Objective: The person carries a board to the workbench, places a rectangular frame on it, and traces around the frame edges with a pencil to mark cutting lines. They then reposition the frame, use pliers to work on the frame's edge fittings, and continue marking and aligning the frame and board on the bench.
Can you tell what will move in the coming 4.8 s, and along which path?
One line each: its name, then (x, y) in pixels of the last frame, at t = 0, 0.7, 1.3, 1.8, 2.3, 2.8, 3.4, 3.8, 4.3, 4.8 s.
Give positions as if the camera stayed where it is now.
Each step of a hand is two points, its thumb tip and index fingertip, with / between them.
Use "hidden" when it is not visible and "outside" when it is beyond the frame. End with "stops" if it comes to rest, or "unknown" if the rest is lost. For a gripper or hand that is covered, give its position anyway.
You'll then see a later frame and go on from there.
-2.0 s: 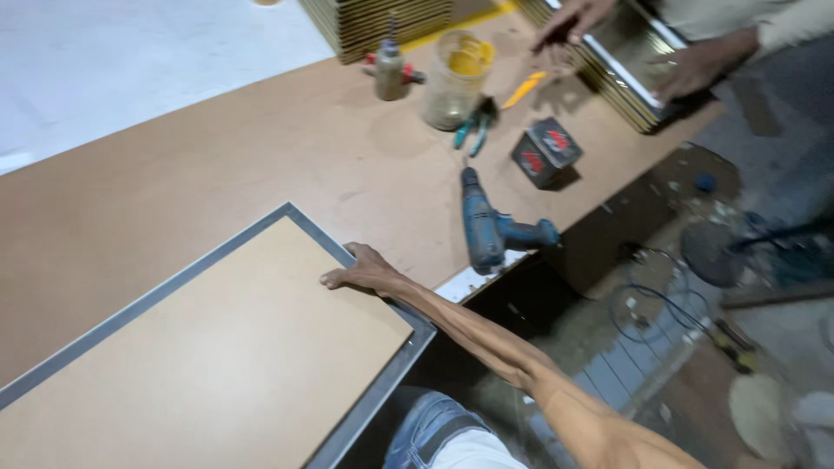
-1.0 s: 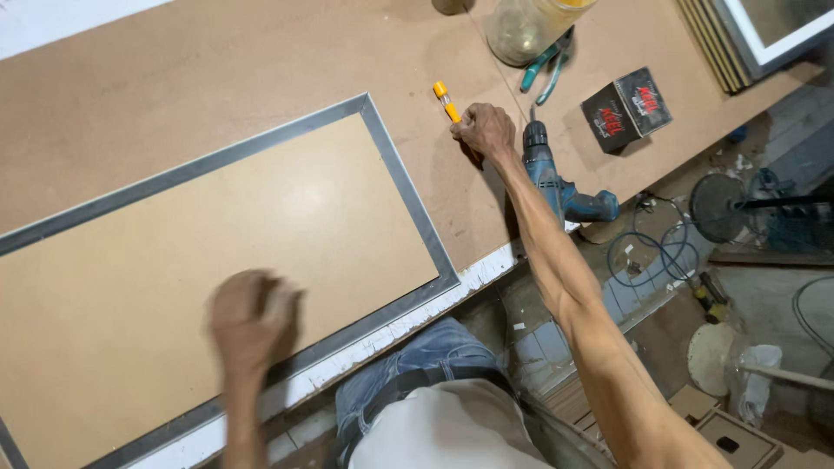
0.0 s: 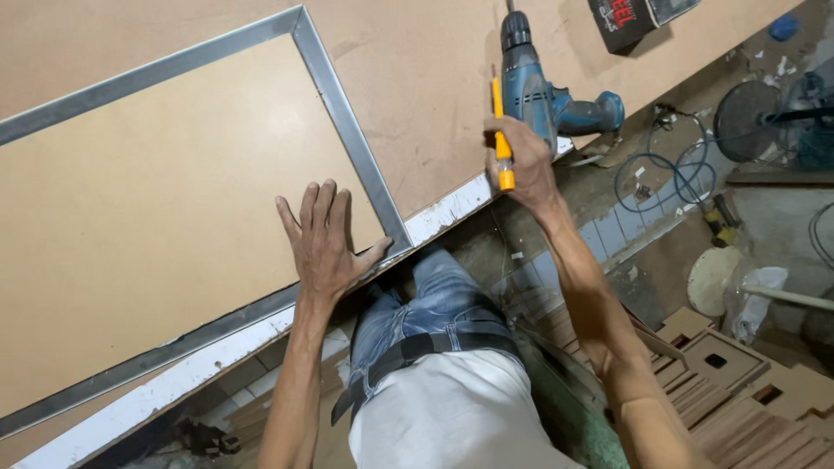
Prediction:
gray rectangular frame with tan backing board: (150, 215) (151, 214) (161, 203) (161, 197) (165, 200) (157, 205) (146, 210) (128, 224) (136, 231) (139, 226)
yellow pencil-like screwdriver: (500, 134) (432, 247) (430, 233) (418, 240) (420, 241) (415, 236) (418, 231) (422, 210) (375, 183) (370, 167)
left hand: (387, 242)/(344, 194) (380, 255)/(339, 215) (380, 250)/(328, 217) (385, 253)/(332, 221) (393, 254)/(324, 219) (392, 245)/(326, 218) (378, 245)/(328, 215) (369, 236)/(305, 198) (292, 118)/(248, 75) (296, 122)/(254, 80)
right hand: (491, 150)/(493, 124) (444, 281)/(427, 263) (425, 280)/(409, 260) (414, 285)/(403, 261) (417, 279)/(401, 265) (418, 265)/(403, 247) (405, 245)/(388, 246) (429, 238)/(415, 221) (383, 203)/(375, 189) (376, 208)/(372, 188)

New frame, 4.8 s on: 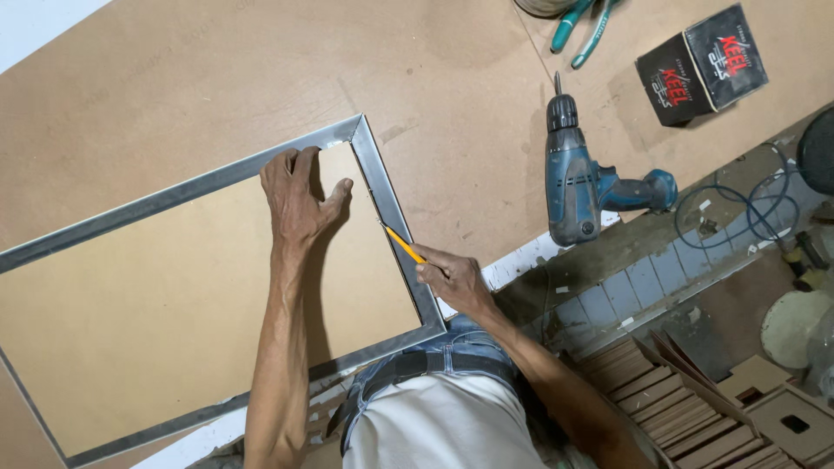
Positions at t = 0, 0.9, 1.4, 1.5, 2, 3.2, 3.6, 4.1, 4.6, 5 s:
gray rectangular frame with tan backing board: (215, 287) (217, 288) (216, 282) (219, 283) (218, 279) (222, 275) (231, 273) (226, 288) (241, 281) (231, 277)
yellow pencil-like screwdriver: (416, 255) (422, 249) (412, 249) (421, 255) (422, 225) (458, 365) (424, 341) (422, 327) (436, 328) (418, 342)
left hand: (350, 188)/(315, 153) (359, 198)/(324, 159) (364, 206)/(324, 167) (363, 206)/(324, 167) (363, 206)/(325, 168) (416, 320)/(424, 302) (416, 301)/(411, 289) (410, 294)/(410, 286) (222, 236)/(164, 202) (220, 241)/(159, 204)
right hand: (420, 266)/(417, 244) (431, 262)/(423, 240) (419, 262)/(412, 237) (427, 266)/(419, 245) (431, 228)/(418, 214) (460, 390)/(462, 363) (428, 358)/(426, 335) (428, 337)/(421, 317) (452, 338)/(436, 321) (431, 346)/(419, 338)

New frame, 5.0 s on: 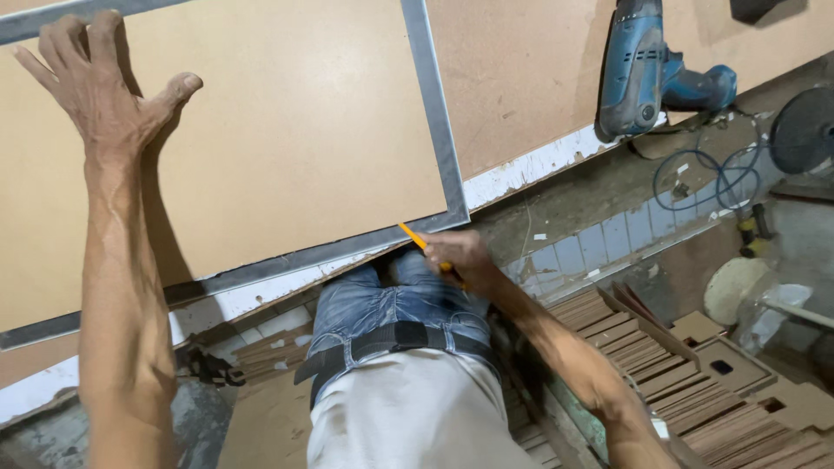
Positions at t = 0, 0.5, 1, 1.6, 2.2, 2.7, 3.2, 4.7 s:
gray rectangular frame with tan backing board: (215, 137) (192, 132) (185, 144) (191, 159) (197, 169) (220, 177) (228, 180) (186, 193)
yellow pencil-like screwdriver: (425, 246) (419, 264) (379, 239) (381, 231) (382, 237) (390, 255) (364, 266) (302, 271)
left hand: (205, 79)/(120, 16) (93, 106)/(19, 65) outside (18, 255)/outside (62, 259)/outside (97, 278)/(24, 259) (108, 276)/(28, 258) (161, 306)/(25, 251)
right hand: (439, 251)/(425, 243) (433, 278)/(421, 257) (392, 251)/(383, 232) (396, 240)/(385, 222) (397, 247)/(385, 229) (396, 264)/(400, 268) (371, 275)/(376, 276) (310, 284)/(311, 278)

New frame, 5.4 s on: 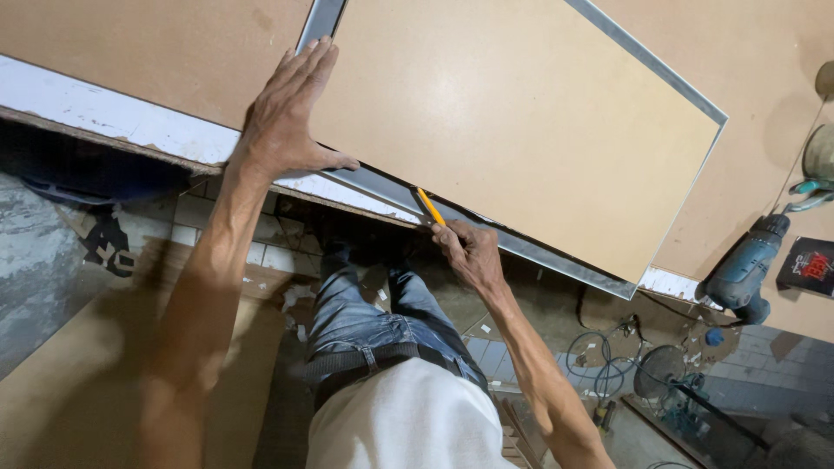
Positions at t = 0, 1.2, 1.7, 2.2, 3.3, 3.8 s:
gray rectangular frame with tan backing board: (502, 117) (523, 124) (507, 142) (545, 45) (583, 54) (573, 53)
yellow pencil-like screwdriver: (437, 215) (496, 287) (502, 282) (656, 156) (517, 293) (527, 272)
left hand: (364, 176)/(339, 40) (381, 168)/(349, 60) outside (419, 41)/(364, 15) (560, 230)/(548, 230) (568, 227)/(550, 236)
right hand: (441, 227)/(436, 231) (466, 283)/(463, 278) (486, 269)/(481, 251) (631, 138)/(628, 122) (516, 307)/(519, 283) (527, 286)/(530, 267)

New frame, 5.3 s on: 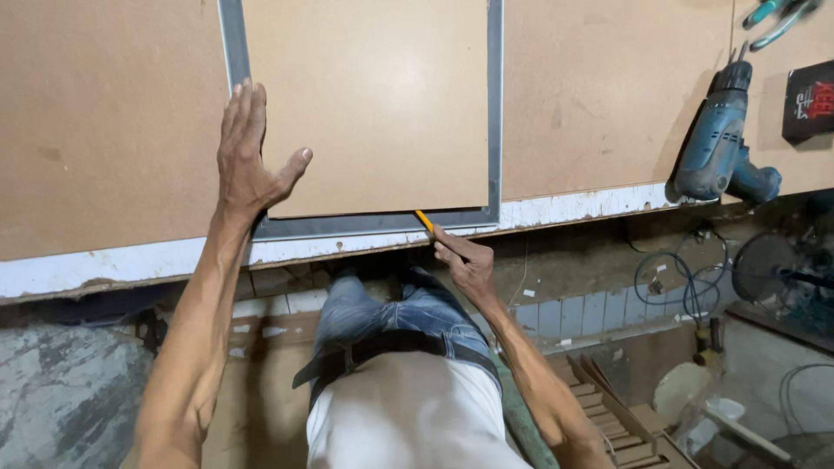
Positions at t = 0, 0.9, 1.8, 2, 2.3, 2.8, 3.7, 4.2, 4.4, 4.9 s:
gray rectangular frame with tan backing board: (369, 81) (373, 88) (369, 87) (371, 89) (372, 62) (438, 18) (385, 4) (360, 73) (360, 70) (378, 59)
yellow pencil-like screwdriver: (430, 228) (404, 233) (372, 233) (372, 235) (448, 265) (507, 272) (589, 157) (633, 154) (592, 223) (536, 233)
left hand: (314, 151)/(260, 81) (321, 140)/(266, 73) (319, 152)/(262, 77) (316, 145)/(260, 75) (308, 142)/(263, 85) (435, 204)/(411, 147) outside (265, 87)/(246, 73) (522, 168)/(538, 141) (541, 166)/(547, 167)
right hand: (437, 241)/(435, 220) (425, 255)/(414, 233) (378, 246)/(374, 221) (372, 245)/(372, 222) (420, 265)/(424, 244) (486, 260)/(486, 240) (576, 170)/(570, 185) (611, 170)/(604, 169) (572, 232)/(565, 223) (541, 252)/(539, 230)

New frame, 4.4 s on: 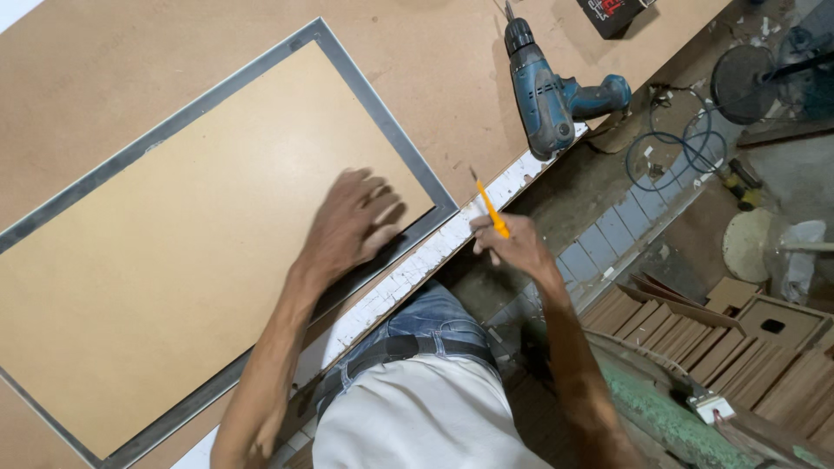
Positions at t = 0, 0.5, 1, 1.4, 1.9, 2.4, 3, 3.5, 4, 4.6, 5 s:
gray rectangular frame with tan backing board: (215, 245) (219, 231) (217, 233) (219, 239) (221, 247) (230, 248) (275, 223) (267, 223) (265, 214) (265, 218) (258, 230)
yellow pencil-like screwdriver: (494, 214) (457, 251) (456, 242) (456, 241) (448, 227) (438, 230) (485, 228) (480, 218) (477, 215) (452, 230) (422, 260)
left hand: (391, 227)/(388, 198) (409, 210)/(418, 203) (420, 204)/(421, 198) (424, 204)/(421, 200) (99, 337)/(71, 346) (102, 342)/(95, 342) (154, 352)/(140, 353) (135, 349)/(144, 345) (136, 349)/(142, 346) (143, 355)/(108, 352) (147, 352)/(92, 350)
right hand: (481, 234)/(474, 227) (468, 265)/(460, 245) (470, 253)/(461, 239) (465, 250)/(456, 233) (471, 239)/(454, 223) (458, 233)/(437, 224) (499, 242)/(493, 223) (492, 227)/(485, 211) (490, 224)/(483, 208) (466, 239)/(456, 225) (444, 266)/(433, 251)

